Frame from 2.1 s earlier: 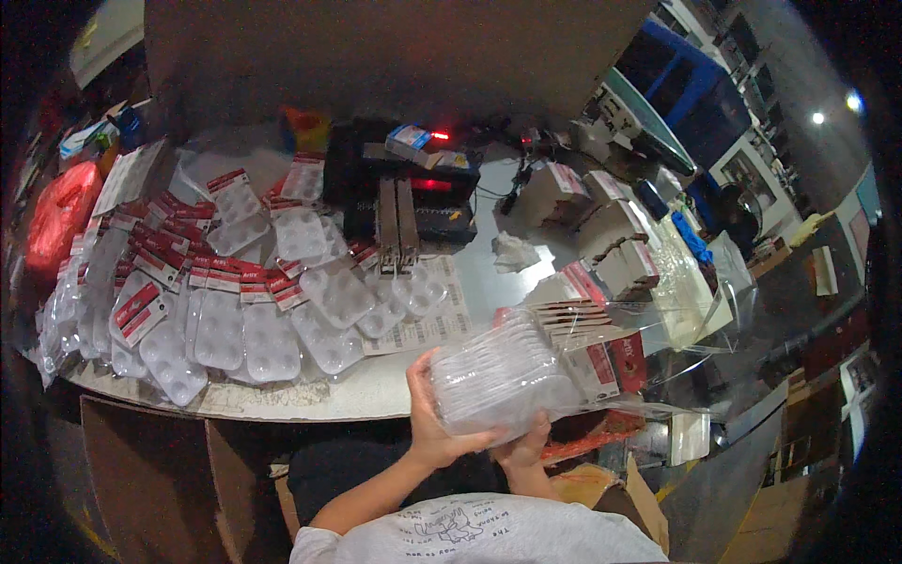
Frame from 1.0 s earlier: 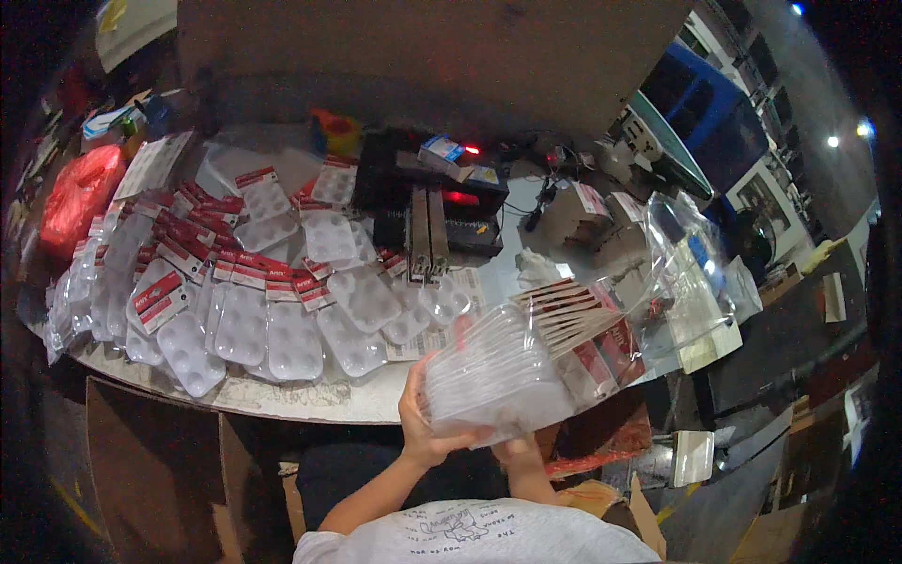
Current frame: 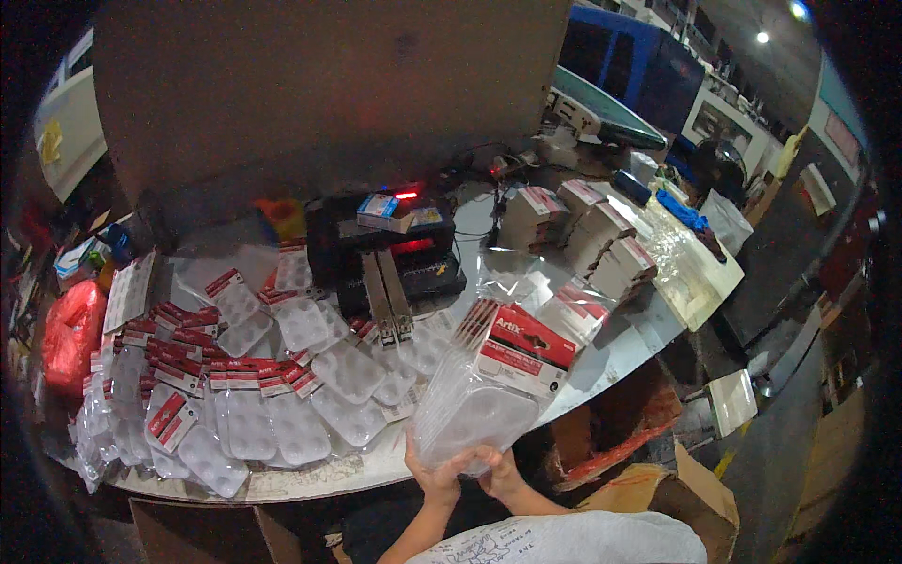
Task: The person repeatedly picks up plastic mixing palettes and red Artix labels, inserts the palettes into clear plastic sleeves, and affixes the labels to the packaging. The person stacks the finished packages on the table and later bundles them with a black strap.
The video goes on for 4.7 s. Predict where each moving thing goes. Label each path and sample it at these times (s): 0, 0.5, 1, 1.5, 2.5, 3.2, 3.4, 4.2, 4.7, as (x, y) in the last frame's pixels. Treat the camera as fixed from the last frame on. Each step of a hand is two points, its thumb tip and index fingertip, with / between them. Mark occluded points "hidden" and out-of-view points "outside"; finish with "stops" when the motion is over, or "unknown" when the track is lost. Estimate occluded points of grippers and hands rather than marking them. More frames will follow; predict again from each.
clear bag of packaged palettes: (493, 386) (489, 393) (466, 401) (440, 386) (490, 389) stops
left hand: (466, 457)/(434, 420) (472, 457)/(434, 425) (448, 451)/(436, 432) (431, 431)/(443, 421) (504, 421)/(488, 415) (493, 499)/(472, 500) (488, 484)/(466, 477) (464, 486)/(458, 490) (457, 487)/(452, 491)
right hand: (486, 454)/(469, 420) (487, 449)/(477, 420) (463, 463)/(469, 423) (467, 468)/(467, 454) (519, 445)/(517, 425) (524, 475)/(530, 469) (507, 508)/(516, 495) (488, 498)/(495, 477) (501, 519)/(504, 504)

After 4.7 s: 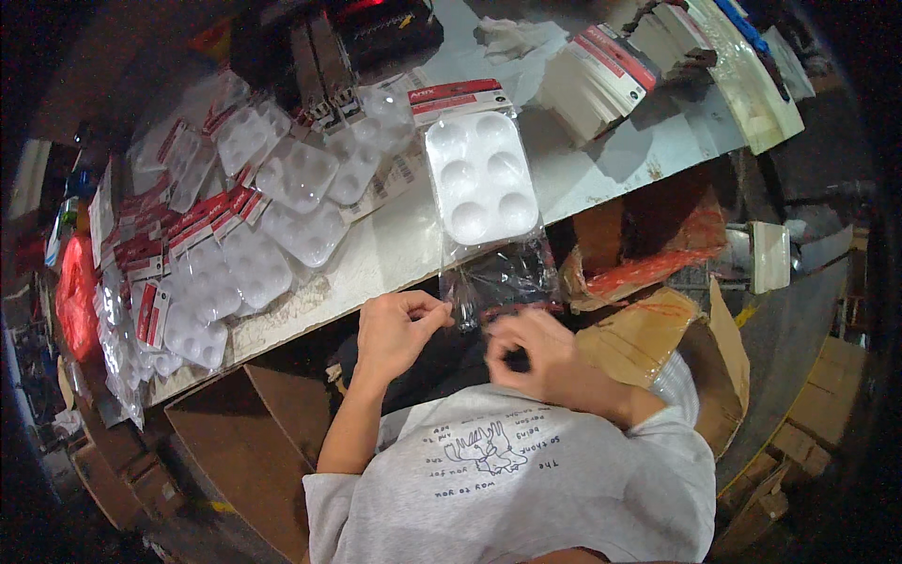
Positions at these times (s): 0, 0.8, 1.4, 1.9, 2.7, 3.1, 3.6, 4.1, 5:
clear bag of packaged palettes: (478, 169) (474, 172) (486, 282) (447, 381) (442, 328) (423, 275) (391, 253) (377, 252) (377, 252)
sheet of barcode stickers: (395, 175) (395, 175) (395, 175) (395, 175) (395, 175) (395, 175) (395, 175) (428, 155) (485, 172)
left hand: (445, 309)/(440, 312) (430, 318)/(442, 310) (345, 356)/(339, 350) (343, 408)/(351, 408) (418, 362)/(415, 325) (523, 314)/(469, 226) (486, 292)/(460, 220) (550, 252)/(532, 159) (441, 109)/(430, 92)
right hand: (498, 357)/(501, 339) (658, 216)/(658, 208) (632, 318)/(626, 306) (563, 322)/(547, 322) (501, 320)/(488, 285) (483, 334)/(485, 306) (535, 197)/(534, 195) (495, 208)/(474, 175) (485, 106)/(468, 80)

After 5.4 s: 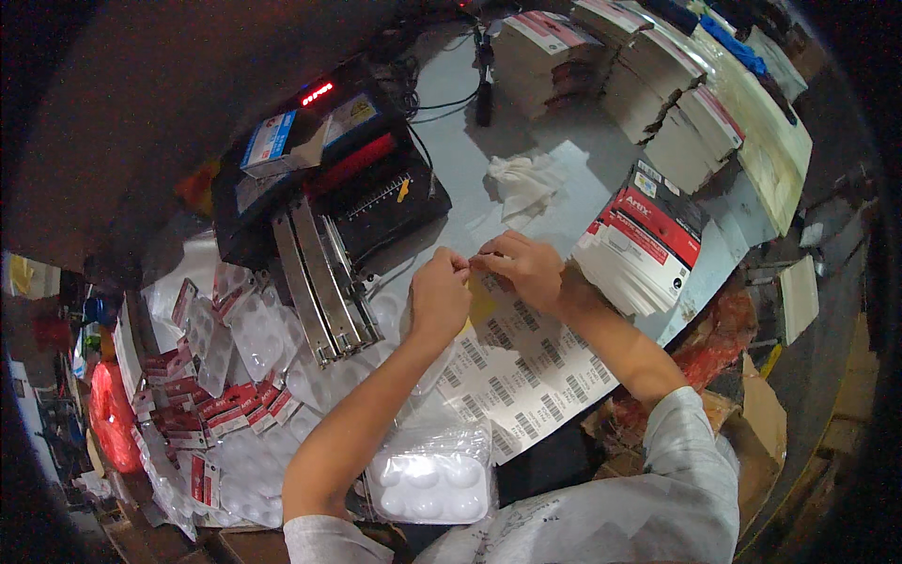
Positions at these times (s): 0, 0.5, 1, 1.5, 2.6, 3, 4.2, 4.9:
clear bag of packaged palettes: (426, 478) (426, 478) (426, 478) (411, 472) (415, 481) (362, 563) hidden hidden
sheet of barcode stickers: (517, 367) (521, 363) (522, 369) (496, 365) stops
white barcode sticker: hidden (492, 274) (575, 270) (476, 478) (443, 488) hidden hidden hidden
packaged palette with red label: (331, 423) (331, 423) (331, 423) (331, 423) (331, 423) hidden hidden (361, 391)
left hand: (462, 271)/(455, 261) (463, 270)/(456, 257) (480, 316)/(468, 286) (480, 511)/(402, 475) (416, 523)/(399, 513) outside/(350, 543) (343, 456)/(333, 460) (384, 418)/(331, 378)
right hand: (503, 273)/(478, 259) (514, 283)/(495, 267) (606, 268)/(606, 263) (464, 466)/(472, 461) (465, 424)/(471, 389) outside (385, 519)/(373, 518) (425, 403)/(422, 396)

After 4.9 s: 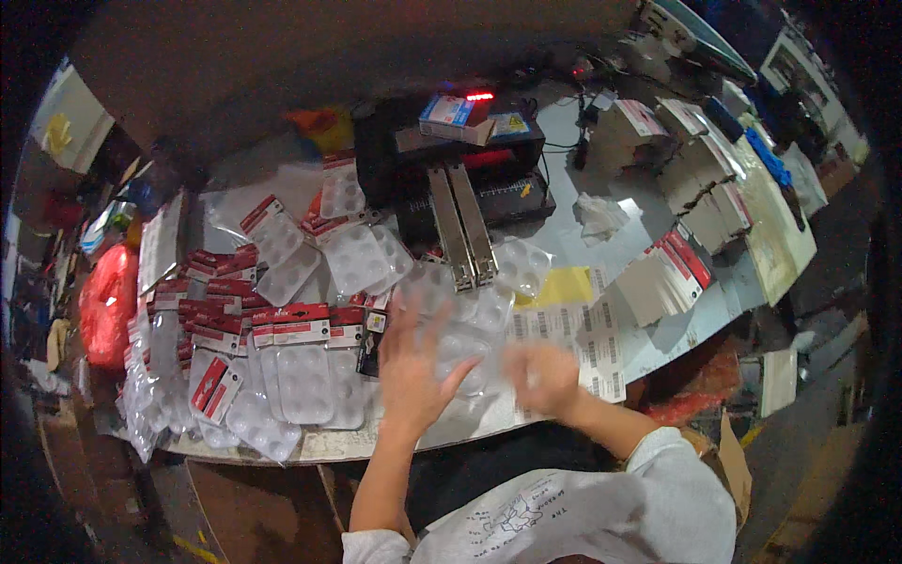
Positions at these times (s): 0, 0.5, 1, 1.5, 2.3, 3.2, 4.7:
packaged palette with red label: (519, 265) (507, 292) (445, 361) (353, 372) (422, 339) (476, 374) (510, 414)
packaged palette with red label: (472, 313) (472, 313) (443, 330) (416, 345) (430, 385) hidden hidden
packaged palette with red label: (430, 350) (417, 356) (413, 401) (437, 413) hidden hidden hidden
packaged palette with red label: (358, 259) (358, 259) (358, 259) (358, 259) (358, 259) (352, 267) (469, 363)
packaged palette with red label: (341, 188) (341, 188) (341, 188) (341, 188) (341, 188) (341, 188) (318, 167)
left hand: (453, 373)/(426, 322) (434, 395)/(415, 330) (430, 377)/(429, 343) (354, 424)/(358, 411) (425, 381)/(375, 365) (361, 272)/(317, 278) (339, 188)/(311, 193)
right hand: (511, 356)/(511, 349) (514, 284)/(539, 281) (471, 377)/(478, 359) (454, 364)/(454, 349) (422, 395)/(435, 358) (446, 410)/(434, 377) (489, 452)/(477, 417)

